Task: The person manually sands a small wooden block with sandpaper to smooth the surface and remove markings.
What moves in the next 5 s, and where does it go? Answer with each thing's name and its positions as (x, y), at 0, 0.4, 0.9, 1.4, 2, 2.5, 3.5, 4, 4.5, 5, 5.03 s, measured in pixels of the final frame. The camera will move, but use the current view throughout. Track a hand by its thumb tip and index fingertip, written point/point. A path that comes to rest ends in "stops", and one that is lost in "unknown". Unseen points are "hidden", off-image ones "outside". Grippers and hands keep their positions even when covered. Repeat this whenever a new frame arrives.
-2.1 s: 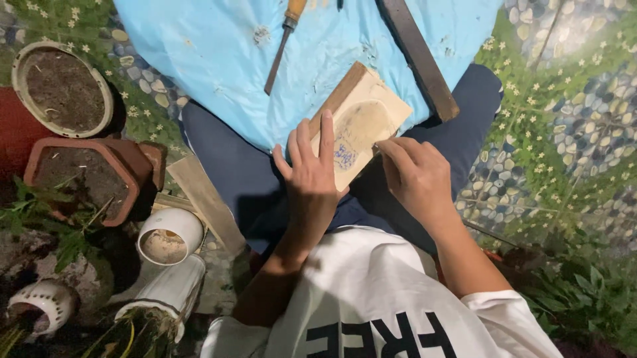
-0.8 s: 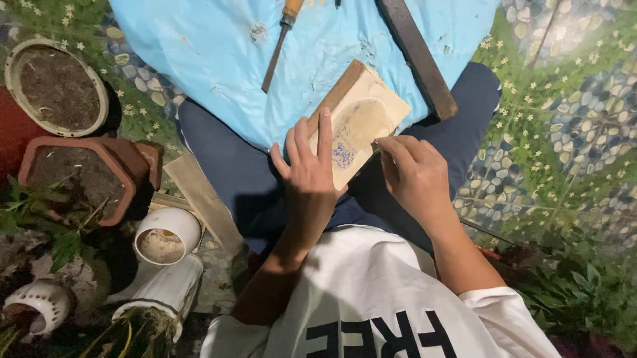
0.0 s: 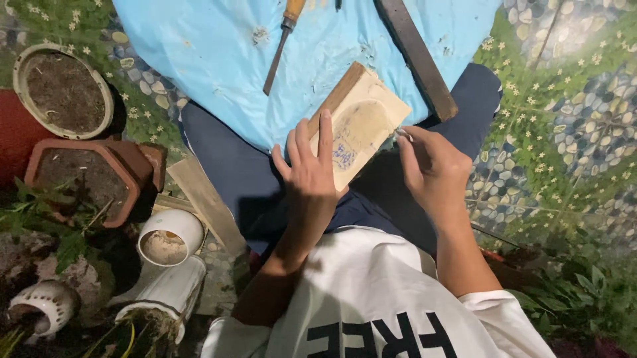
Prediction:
small wooden block: (355, 125) (354, 128) (354, 138) (354, 141) (350, 138) (346, 142) (335, 151) (339, 147) (336, 146) (329, 150) (328, 149)
folded piece of sandpaper: (402, 134) (386, 152) (412, 127) (407, 139) (406, 146) (394, 139) (375, 132) (357, 132) (339, 135) stops
left hand: (333, 174)/(323, 111) (329, 174)/(320, 117) (335, 192)/(326, 122) (343, 183)/(322, 126) (346, 173)/(322, 117) (317, 161)/(326, 120) (347, 181)/(257, 143) (334, 172)/(314, 156) (325, 170)/(311, 156) stops
right hand: (403, 138)/(401, 129) (387, 158)/(384, 153) (405, 126)/(408, 124) (402, 143)/(404, 130) (400, 148)/(400, 141) (390, 142)/(394, 133) (378, 135)/(375, 132) (365, 132)/(359, 132) (351, 129)/(341, 130) (344, 132)/(339, 131) (349, 130)/(344, 128)

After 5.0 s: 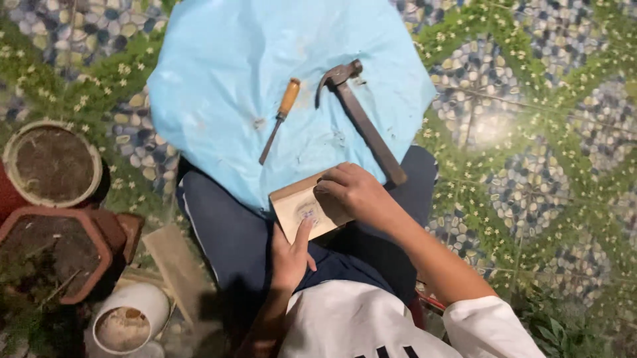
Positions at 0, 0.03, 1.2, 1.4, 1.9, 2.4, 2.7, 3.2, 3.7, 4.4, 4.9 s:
folded piece of sandpaper: (320, 189) (322, 188) (311, 196) (330, 188) (332, 187) (331, 187) (326, 189) (331, 188) (348, 188) (369, 209) (373, 206)
right hand: (325, 188)/(320, 188) (329, 186)/(324, 186) (312, 197)/(310, 189) (339, 189)/(331, 184) (335, 188)/(331, 183) (331, 190)/(330, 185) (329, 194)/(326, 185) (333, 191)/(330, 185) (359, 201)/(344, 190) (361, 210)/(365, 209) (365, 206)/(370, 206)

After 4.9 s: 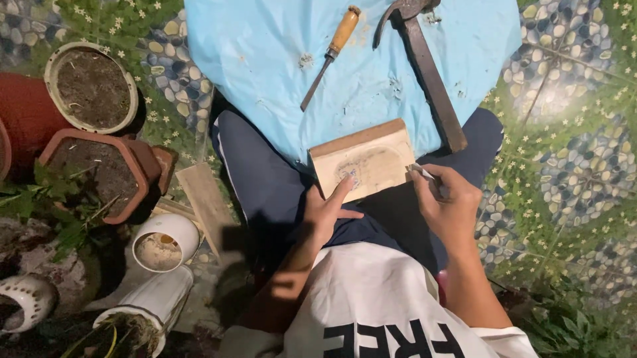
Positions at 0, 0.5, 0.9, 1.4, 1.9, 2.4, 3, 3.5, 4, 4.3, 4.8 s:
small wooden block: (362, 162) (361, 161) (359, 160) (358, 160) (360, 159) (363, 160) (361, 160) (363, 162) (347, 176) (331, 166) (330, 165)
folded piece of sandpaper: (423, 173) (413, 166) (408, 153) (397, 148) (399, 150) (423, 183) (418, 157) (442, 148) (402, 174) (387, 193) (386, 184)
left hand: (351, 179)/(337, 166) (352, 177)/(347, 173) (351, 178)/(344, 175) (351, 176)/(344, 177) (350, 178)/(345, 178) (348, 178)/(343, 178) (351, 179)/(344, 176) (350, 179)/(342, 179) (319, 182)/(309, 181) (322, 166)/(321, 165) (336, 173)/(337, 182)
right hand: (413, 172)/(419, 173) (409, 161)/(410, 166) (405, 152)/(405, 156) (397, 151)/(395, 147) (405, 174)/(401, 146) (416, 184)/(417, 186) (415, 156)/(417, 157) (434, 147)/(439, 146) (393, 172)/(401, 171) (378, 189)/(385, 190) (371, 182)/(378, 180)

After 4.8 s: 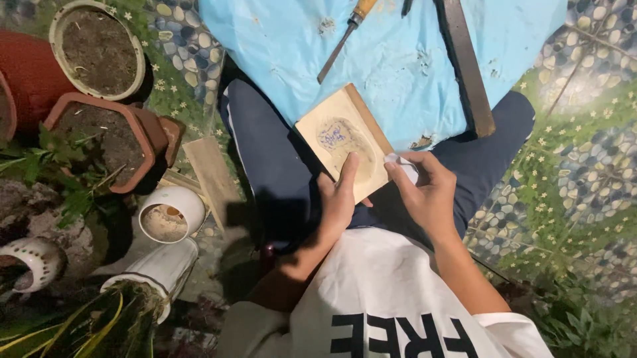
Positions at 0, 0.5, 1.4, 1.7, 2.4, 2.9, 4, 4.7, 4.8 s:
small wooden block: (345, 143) (339, 143) (340, 143) (341, 141) (342, 144) (342, 145) (340, 145) (343, 170) (345, 172)
folded piece of sandpaper: (403, 167) (386, 156) (383, 139) (391, 154) (383, 141) (390, 155) (379, 134) (378, 145) (387, 165)
left hand: (352, 152)/(351, 161) (349, 148)/(350, 163) (351, 151)/(348, 154) (352, 150)/(348, 153) (351, 152)/(348, 161) (354, 154)/(351, 159) (350, 155)/(345, 158) (348, 182)/(345, 188) (350, 183)/(348, 187)
right hand: (387, 164)/(395, 162) (375, 152)/(382, 149) (364, 134)/(374, 133) (375, 150)/(382, 150) (365, 134)/(378, 133) (373, 150)/(382, 150) (358, 129)/(371, 126) (361, 139)/(373, 139) (370, 159)/(380, 160)

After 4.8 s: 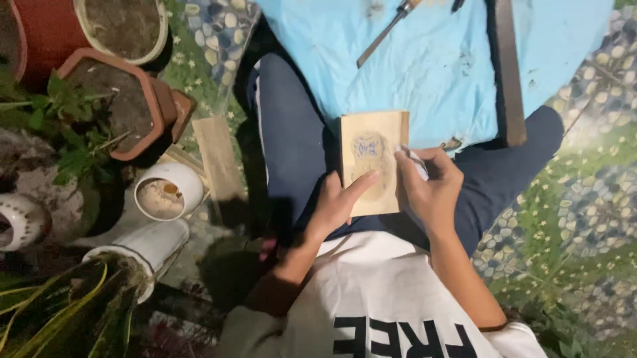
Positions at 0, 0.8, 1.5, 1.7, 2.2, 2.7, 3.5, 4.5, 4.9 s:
small wooden block: (374, 162) (371, 182) (370, 195) (371, 191) (370, 164) stops
folded piece of sandpaper: (414, 162) (413, 169) (409, 168) (410, 161) (401, 162) (404, 160) (401, 170) (407, 161) (405, 173)
left hand: (380, 174)/(373, 180) (376, 196)/(366, 196) (376, 213)/(362, 202) (372, 206)/(364, 195) (341, 167)/(332, 146) (357, 172)/(337, 159) (354, 172)/(340, 163) (351, 167)/(336, 152) (351, 167)/(340, 155)
right hand: (397, 155)/(408, 157) (396, 165)/(408, 161) (394, 165)/(407, 165) (395, 158)/(406, 160) (389, 160)/(399, 165) (395, 155)/(403, 160) (391, 166)/(401, 169) (393, 155)/(406, 158) (391, 170)/(403, 174)

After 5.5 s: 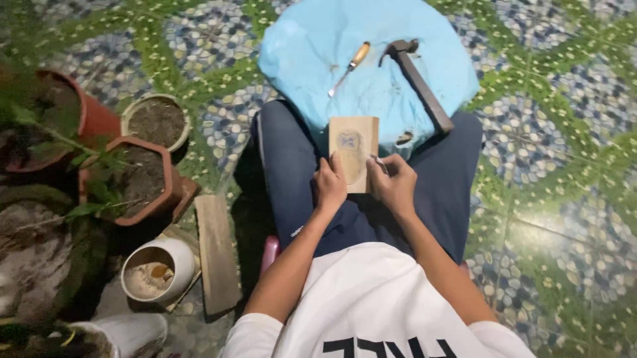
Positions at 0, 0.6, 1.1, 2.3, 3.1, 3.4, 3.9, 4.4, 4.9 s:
folded piece of sandpaper: (379, 163) (380, 152) (384, 156) (387, 159) (388, 164) (388, 172) (390, 166) (384, 147) (383, 146)
left hand: (336, 156)/(332, 164) (337, 156)/(334, 168) (369, 157)/(352, 173) (353, 154)/(344, 175) (353, 156)/(345, 177) (352, 156)/(345, 176) (352, 155)/(346, 177) stops
right hand: (369, 161)/(376, 163) (368, 147)/(377, 149) (371, 151)/(380, 154) (376, 154)/(385, 158) (377, 161)/(387, 162) (378, 170)/(383, 172) (378, 163)/(387, 163) (373, 142)/(381, 146) (370, 141)/(378, 142)

